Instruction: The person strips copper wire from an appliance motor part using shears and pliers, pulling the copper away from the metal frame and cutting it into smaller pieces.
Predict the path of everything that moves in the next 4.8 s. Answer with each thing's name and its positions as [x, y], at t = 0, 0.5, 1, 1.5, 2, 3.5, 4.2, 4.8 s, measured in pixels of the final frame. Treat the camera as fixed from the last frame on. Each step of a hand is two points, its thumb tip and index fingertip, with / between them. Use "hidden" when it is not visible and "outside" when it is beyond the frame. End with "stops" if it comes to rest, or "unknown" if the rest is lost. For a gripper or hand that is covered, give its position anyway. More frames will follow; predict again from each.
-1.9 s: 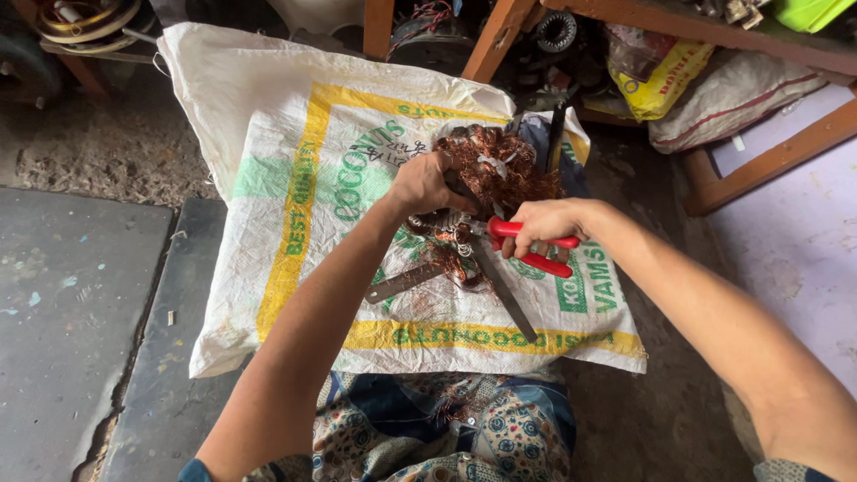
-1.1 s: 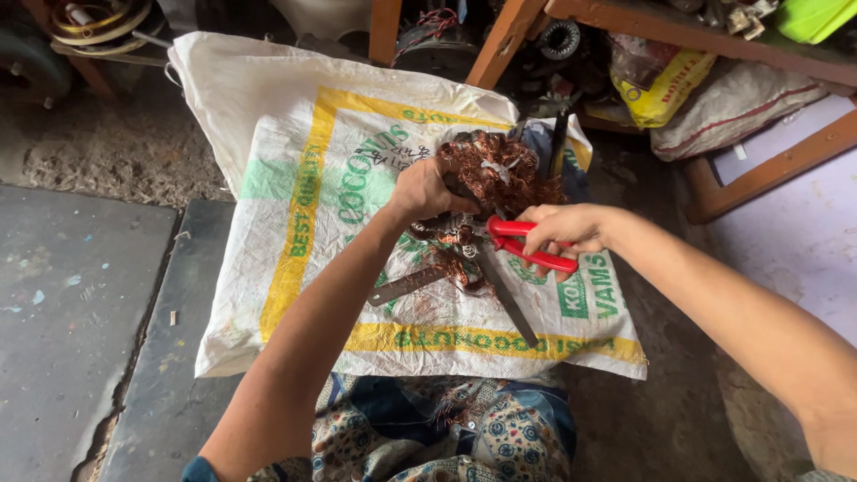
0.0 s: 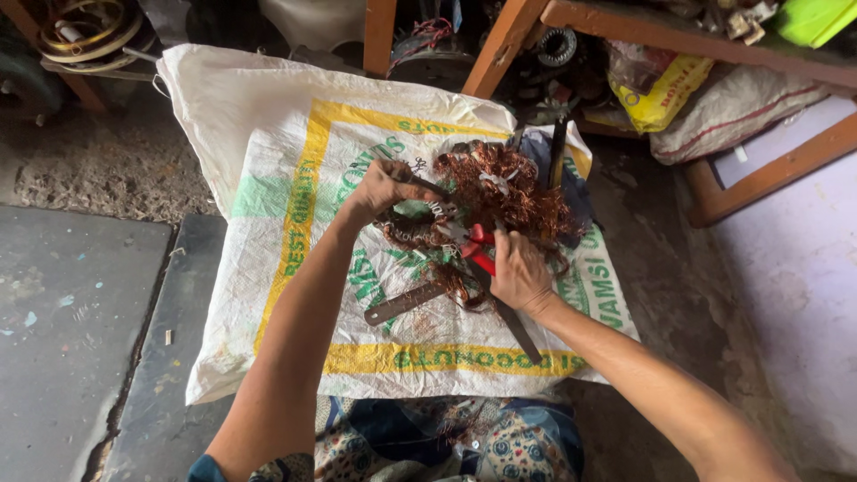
red-handled pliers: [479, 249] [509, 271] [518, 263] [509, 244] [509, 232] [504, 258] [509, 275] [498, 269]
motor stator with copper windings: [414, 217] [438, 229] [437, 227] [437, 227] [441, 224] [434, 225] stops
left hand: [427, 196]/[415, 188] [465, 226]/[444, 208] [464, 226]/[442, 205] [467, 224]/[447, 191] [473, 225]/[447, 192] [462, 227]/[444, 207] [467, 228]/[443, 210] [463, 218]/[452, 203]
right hand: [490, 256]/[501, 230] [545, 303]/[522, 294] [540, 289]/[522, 282] [545, 271]/[550, 262] [547, 252]/[540, 249] [502, 240]/[508, 262] [502, 269]/[493, 279] [511, 285]/[509, 272]

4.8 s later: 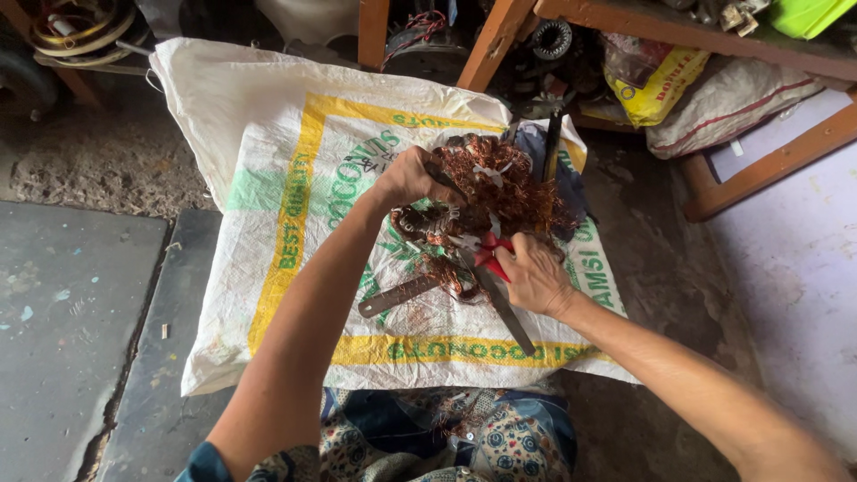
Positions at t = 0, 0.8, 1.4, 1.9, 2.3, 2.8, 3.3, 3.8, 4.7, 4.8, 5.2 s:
red-handled pliers: [493, 254] [503, 261] [513, 235] [513, 231] [496, 244] [509, 268] [540, 258] [521, 229] [511, 222] [507, 222] [502, 229]
left hand: [458, 203]/[447, 188] [468, 197]/[437, 182] [468, 208]/[444, 188] [469, 211]/[445, 190] [467, 203]/[441, 184] [465, 179]/[440, 172] [471, 193]/[440, 162] [474, 198]/[441, 169] [479, 206]/[448, 184] [477, 205]/[446, 177] [471, 208]/[450, 181]
right hand: [506, 270]/[504, 257] [532, 293]/[522, 278] [539, 259]/[516, 259] [524, 249]/[509, 250] [528, 270]/[504, 253] [513, 290]/[510, 287] [555, 297]/[538, 283] [537, 257]/[519, 253] [518, 239]/[518, 243] [513, 238]/[515, 241] [495, 243]/[507, 246]

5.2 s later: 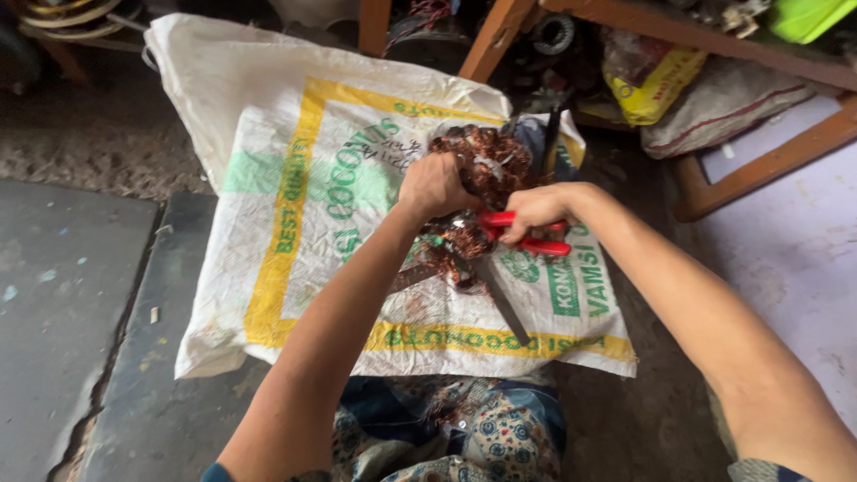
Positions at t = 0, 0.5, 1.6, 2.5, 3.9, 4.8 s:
red-handled pliers: [512, 229] [495, 232] [508, 219] [513, 241] [501, 253] [524, 232]
motor stator with copper windings: [447, 210] [431, 204] [443, 195] [446, 209] [440, 201] [438, 204]
left hand: [481, 207]/[460, 178] [457, 183]/[441, 182] [478, 176]/[441, 168] [483, 209]/[463, 182] [471, 187]/[451, 173] [467, 198]/[449, 188]
right hand: [505, 243]/[516, 246] [503, 249]/[501, 240] [507, 246]/[533, 242] [502, 263]/[509, 260] [500, 262]/[519, 247] [550, 260]/[527, 256]

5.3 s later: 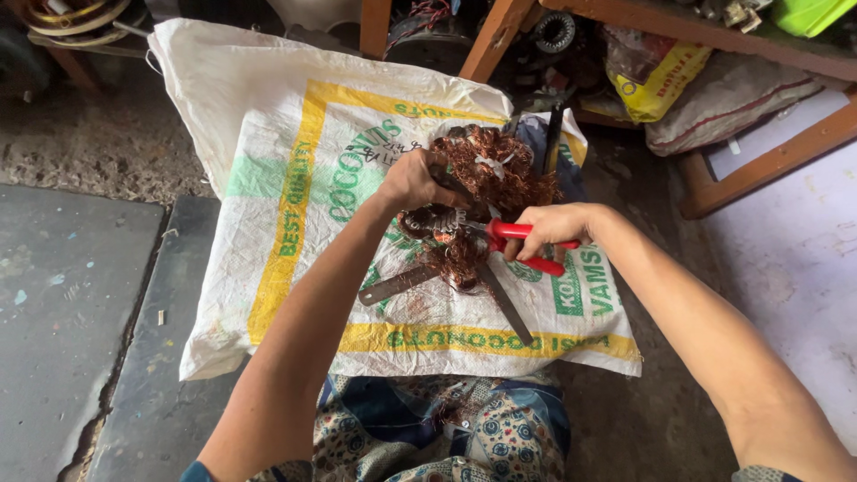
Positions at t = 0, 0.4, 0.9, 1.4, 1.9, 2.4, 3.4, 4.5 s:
red-handled pliers: [514, 238] [516, 242] [498, 238] [497, 232] [513, 247] [514, 247] [494, 245] [521, 255]
left hand: [463, 204]/[443, 188] [466, 202]/[446, 189] [455, 185]/[446, 177] [452, 177]/[436, 173] [460, 198]/[446, 186] [462, 205]/[437, 187] [462, 193]/[449, 184] [479, 194]/[446, 176]
right hand: [525, 260]/[510, 261] [511, 260]/[510, 248] [507, 252]/[517, 235] [498, 245]/[514, 221] [548, 275]/[526, 268] [527, 271]/[505, 265] [503, 267]/[501, 257] [518, 280]/[541, 281]

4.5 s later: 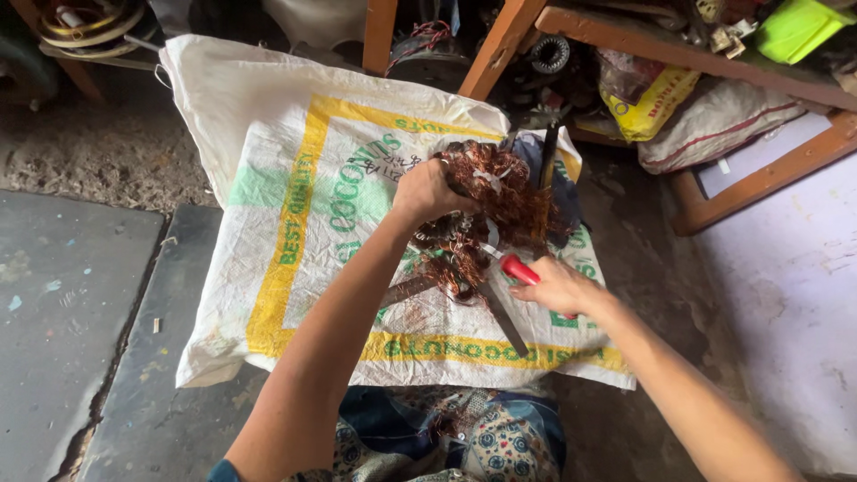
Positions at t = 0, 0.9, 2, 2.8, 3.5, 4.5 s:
red-handled pliers: [517, 269] [515, 247] [501, 263] [525, 246] [493, 246] [510, 254]
left hand: [477, 210]/[444, 192] [483, 216]/[452, 194] [467, 190]/[451, 186] [478, 206]/[451, 193] [482, 218]/[455, 196] [478, 196]/[445, 182]
right hand: [514, 294]/[536, 295] [504, 269]/[506, 265] [497, 276]/[509, 274] [524, 272]/[544, 270] [502, 272]/[524, 264] [523, 279]/[532, 278]

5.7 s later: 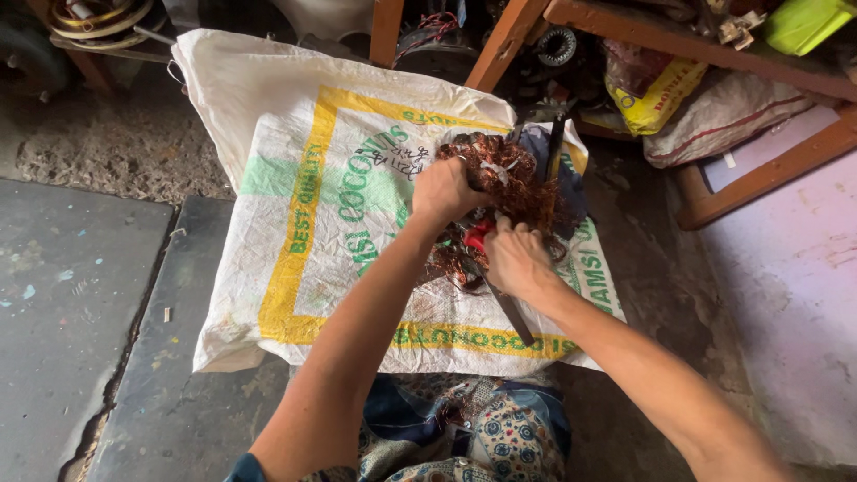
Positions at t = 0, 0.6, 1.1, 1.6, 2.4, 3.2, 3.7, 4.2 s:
red-handled pliers: [479, 237] [483, 244] [505, 254] [497, 237] [479, 234] [507, 253] [525, 254] [506, 235]
motor stator with copper windings: [455, 214] [455, 215] [465, 218] [464, 221] [459, 223] [434, 204] [440, 209] [455, 212]
left hand: [491, 202]/[457, 188] [493, 202]/[462, 186] [489, 201]/[463, 189] [487, 198]/[465, 189] [487, 198]/[459, 190] [446, 173]/[435, 184] [462, 178]/[432, 186] [482, 189]/[448, 187]
right hand: [520, 263]/[508, 252] [510, 265]/[499, 251] [539, 276]/[533, 271] [536, 240]/[543, 235] [519, 241]/[528, 228] [526, 275]/[516, 270] [553, 284]/[550, 281] [550, 256]/[539, 254]

